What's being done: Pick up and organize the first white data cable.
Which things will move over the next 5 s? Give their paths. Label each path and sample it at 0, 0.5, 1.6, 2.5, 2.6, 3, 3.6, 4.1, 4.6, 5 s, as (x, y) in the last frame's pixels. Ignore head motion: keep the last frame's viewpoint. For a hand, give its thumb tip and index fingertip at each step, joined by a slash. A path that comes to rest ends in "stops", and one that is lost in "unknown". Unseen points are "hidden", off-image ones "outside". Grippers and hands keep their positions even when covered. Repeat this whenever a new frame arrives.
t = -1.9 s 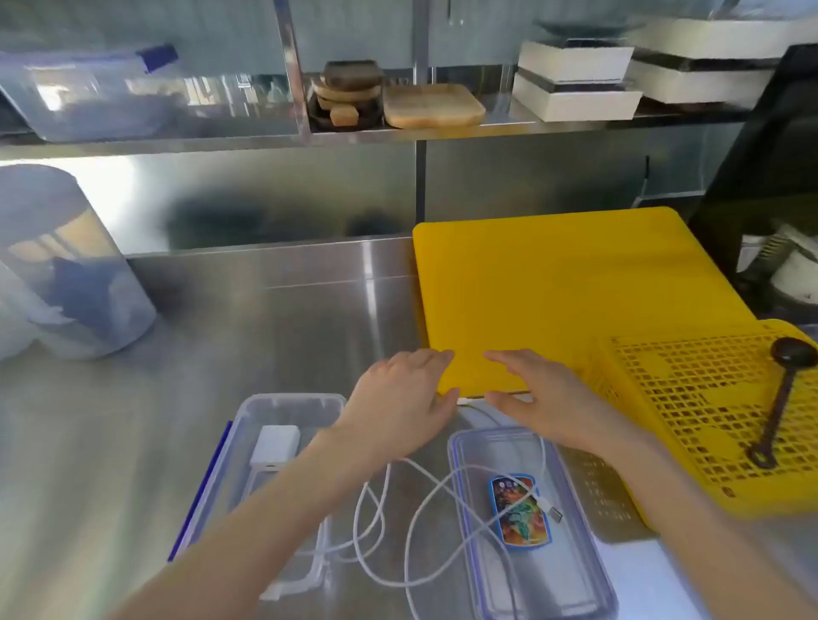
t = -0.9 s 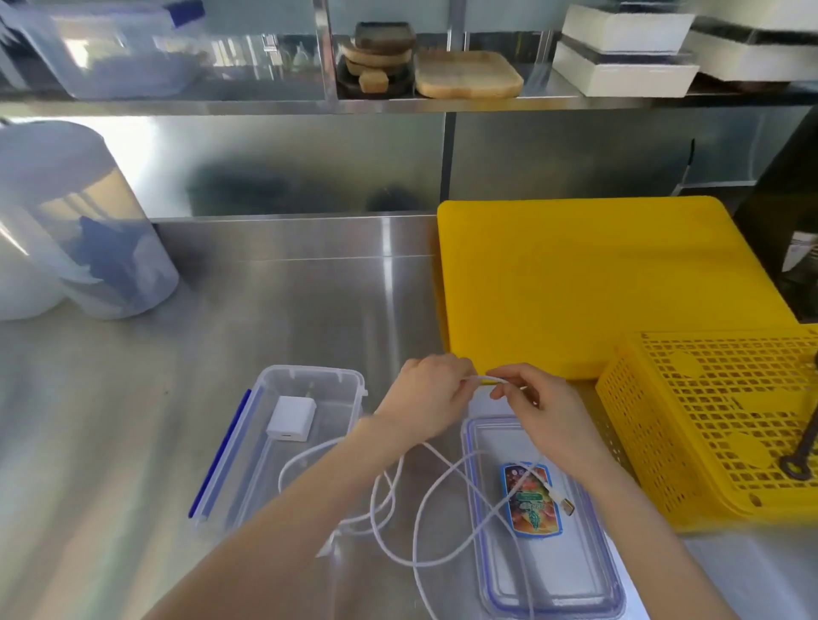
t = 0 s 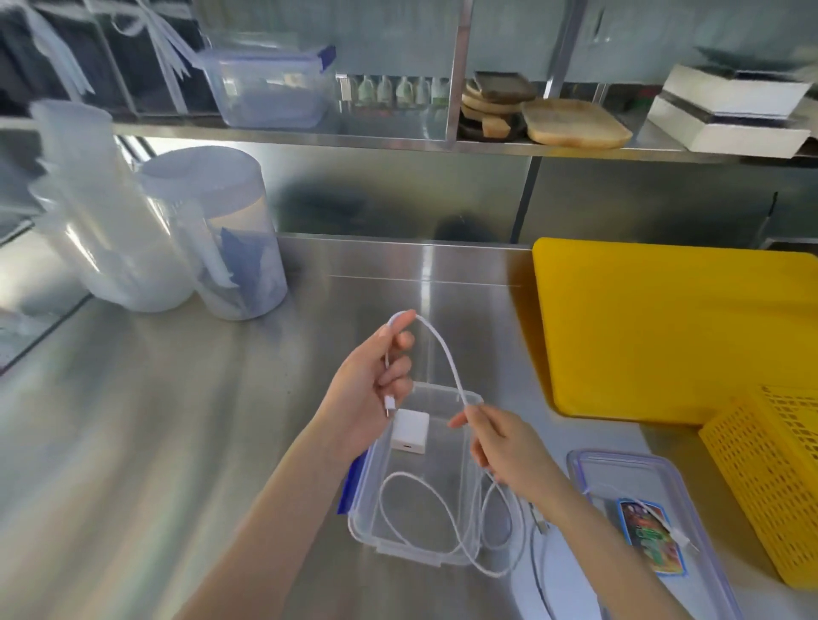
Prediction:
white data cable: (483, 467) (348, 436) (317, 442) (289, 435) (296, 406) (278, 450) (296, 426) (299, 448) (308, 446) (288, 447)
left hand: (394, 324)/(419, 310) (351, 353)/(349, 310) (312, 377)/(306, 409) (307, 376)/(318, 396) (318, 389)/(325, 417) (287, 377)/(297, 397) (309, 399)/(303, 425) (287, 400)/(292, 425) (307, 397)/(295, 433) (282, 394)/(272, 429)
right hand: (462, 405)/(441, 425) (359, 446)/(363, 443) (349, 375)/(346, 396) (324, 449)/(304, 443) (316, 458)/(295, 455) (306, 449)/(286, 452) (305, 409)/(324, 383) (327, 418)/(361, 446) (328, 415)/(346, 449) (373, 410)/(353, 405)

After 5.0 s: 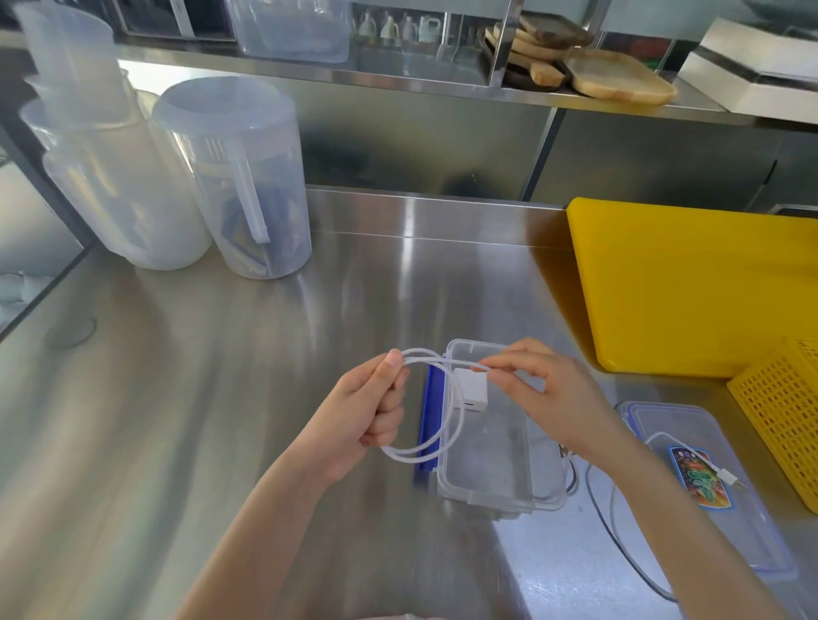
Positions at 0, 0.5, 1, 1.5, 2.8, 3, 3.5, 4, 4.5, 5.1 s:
white data cable: (426, 404) (424, 381) (426, 373) (405, 335) (408, 350) (402, 331) (397, 320) (388, 277) (406, 274) (427, 300)
left hand: (398, 351)/(392, 387) (387, 340)/(388, 375) (382, 326)/(386, 366) (359, 286)/(370, 322) (386, 292)/(374, 326) (364, 265)/(364, 301) (344, 247)/(357, 283) (313, 229)/(330, 259) (341, 249)/(363, 274) (368, 268)/(387, 308)
right hand: (484, 366)/(466, 361) (451, 357)/(435, 356) (440, 358)/(428, 350) (461, 348)/(437, 354) (489, 328)/(484, 355) (478, 337)/(479, 367) (445, 381)/(433, 380) (474, 303)/(473, 343) (457, 286)/(431, 288) (424, 315)/(413, 313)

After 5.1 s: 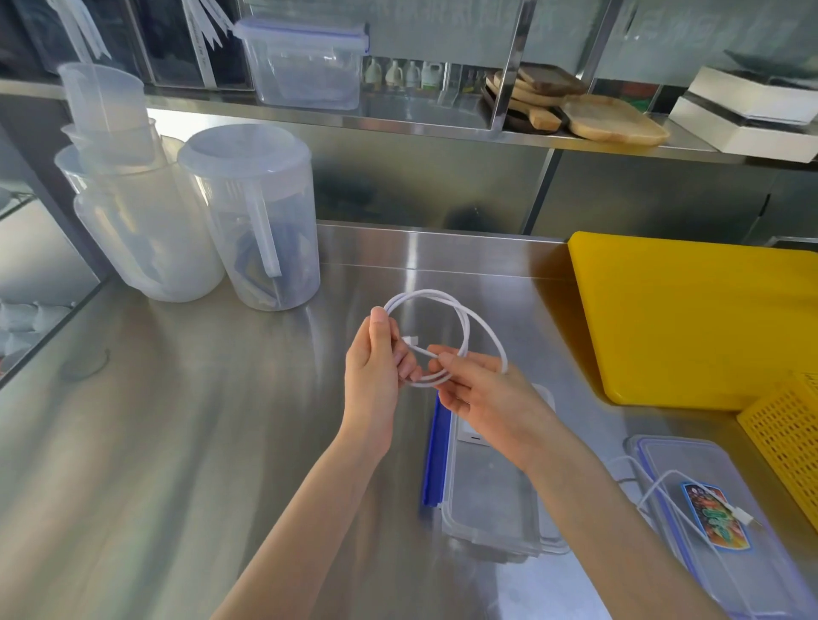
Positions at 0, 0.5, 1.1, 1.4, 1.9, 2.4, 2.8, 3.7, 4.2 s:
white data cable: (437, 337) (440, 343) (442, 353) (451, 350) (437, 362) (431, 384) (433, 384) (418, 441) (450, 416)
left hand: (381, 307)/(399, 345) (380, 317)/(399, 352) (398, 328)/(426, 333) (439, 348)/(442, 295) (422, 336)/(439, 375) (385, 313)/(419, 340) (372, 315)/(414, 337) (411, 319)/(455, 375) (456, 373)/(459, 396)
right hand: (435, 352)/(424, 350) (449, 346)/(435, 337) (446, 339)/(428, 340) (473, 330)/(450, 328) (489, 317)/(448, 322) (473, 333)/(446, 349) (474, 334)/(462, 346) (430, 381)/(411, 373) (458, 354)/(460, 342)

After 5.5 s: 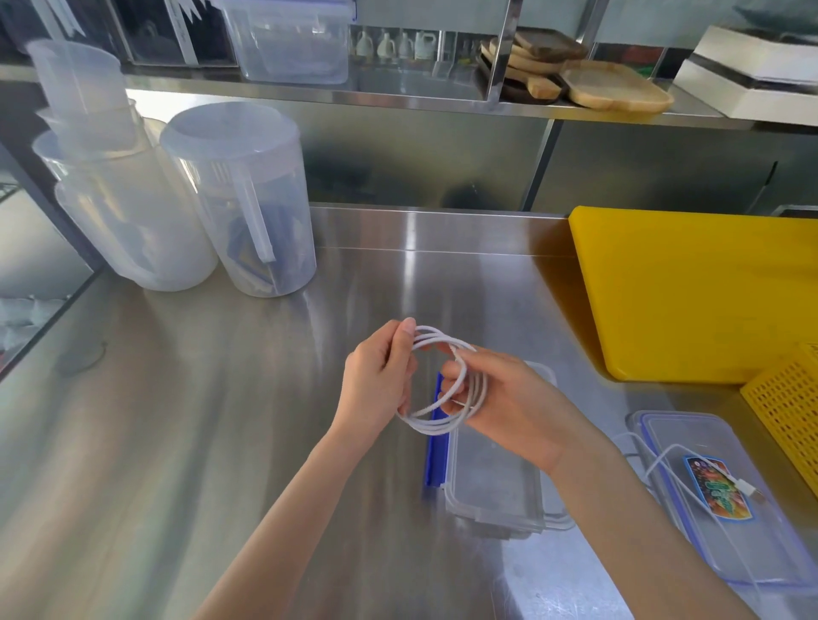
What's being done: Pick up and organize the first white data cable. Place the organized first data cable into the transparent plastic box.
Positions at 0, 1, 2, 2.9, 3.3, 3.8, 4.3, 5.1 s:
white data cable: (442, 380) (415, 364) (445, 360) (442, 363) (434, 373) (442, 362) (474, 405) (514, 461)
left hand: (407, 321)/(410, 361) (372, 309)/(389, 337) (405, 340)/(418, 373) (404, 339)/(421, 359) (402, 341)/(422, 352) (414, 359)/(420, 344) (448, 388)/(446, 371) (487, 452)/(471, 428)
right hand: (450, 352)/(436, 350) (451, 363)/(437, 381) (469, 361)/(445, 357) (448, 376)/(436, 377) (463, 357)/(451, 355) (472, 353)/(461, 353) (501, 386)/(490, 375) (542, 431)/(528, 423)

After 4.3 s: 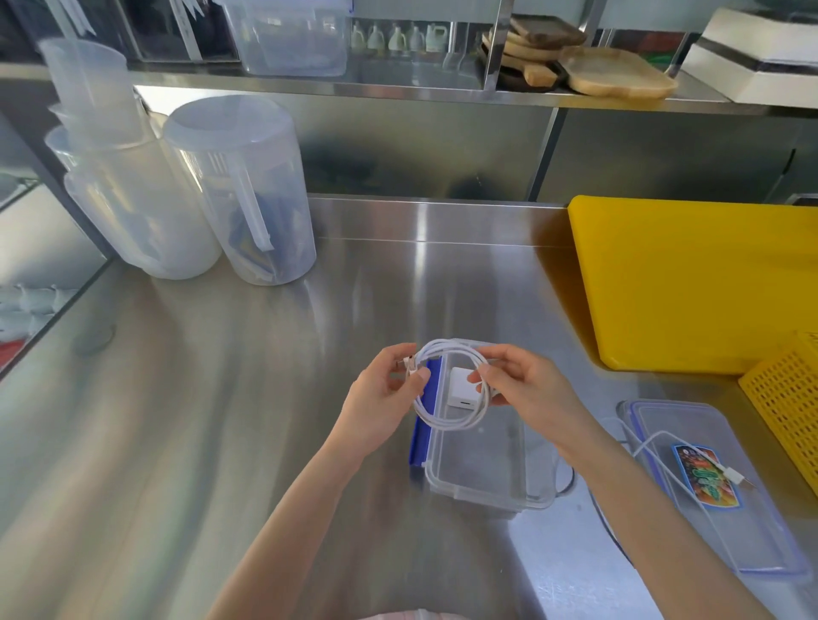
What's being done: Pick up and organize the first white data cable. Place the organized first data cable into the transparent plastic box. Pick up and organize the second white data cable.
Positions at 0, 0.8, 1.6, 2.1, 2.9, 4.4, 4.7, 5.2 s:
white data cable: (450, 384) (498, 443) (484, 464) stops
white data cable: (636, 451) (636, 451) (636, 451) (636, 451) (666, 465) (423, 404) (395, 395) (375, 407)
left hand: (425, 368)/(425, 352) (470, 434)/(456, 411) (489, 410)/(478, 404) (620, 397)/(606, 400) (636, 400)/(624, 403) (420, 389)/(425, 330) (374, 356)/(390, 352) (344, 344)/(355, 360)
right hand: (478, 366)/(466, 355) (525, 414)/(512, 407) (525, 397)/(510, 399) (654, 421)/(625, 406) (662, 397)/(657, 396) (454, 359)/(454, 357) (418, 371)/(415, 372) (380, 391)/(364, 396)

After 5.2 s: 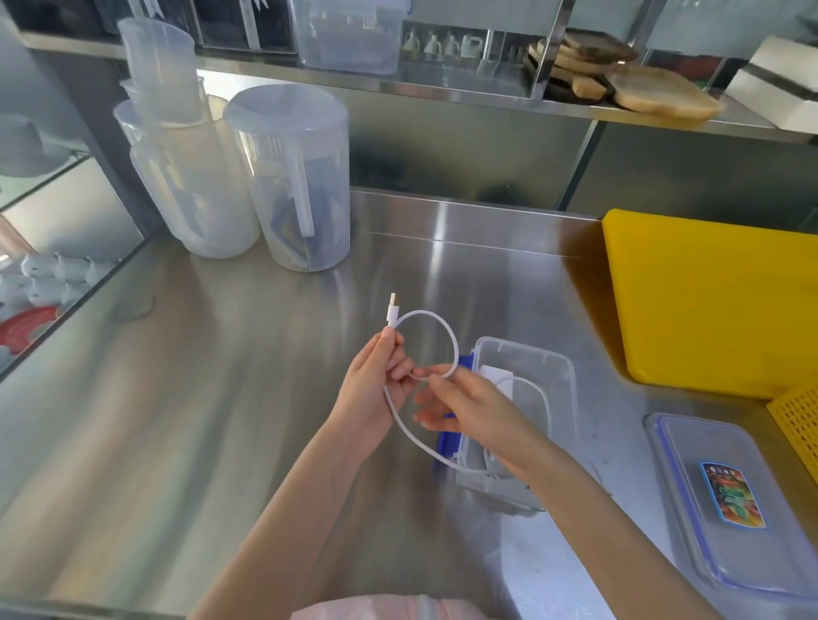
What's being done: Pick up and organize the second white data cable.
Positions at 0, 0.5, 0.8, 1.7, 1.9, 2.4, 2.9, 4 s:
white data cable: (422, 390) (424, 391) (426, 393) (447, 396) (428, 398) (386, 372) (394, 374) (383, 409)
left hand: (392, 328)/(405, 343) (368, 300)/(384, 312) (381, 306)/(391, 328) (430, 348)/(459, 368) (423, 350)/(454, 367) (343, 320)/(350, 327) (345, 308)/(351, 316) (338, 333)/(334, 356)
right hand: (426, 375)/(408, 380) (482, 427)/(494, 471) (497, 403)/(498, 435) (436, 360)/(430, 394) (420, 370)/(427, 411) (421, 406)/(422, 435) (500, 399)/(496, 400) (538, 365)/(522, 356)

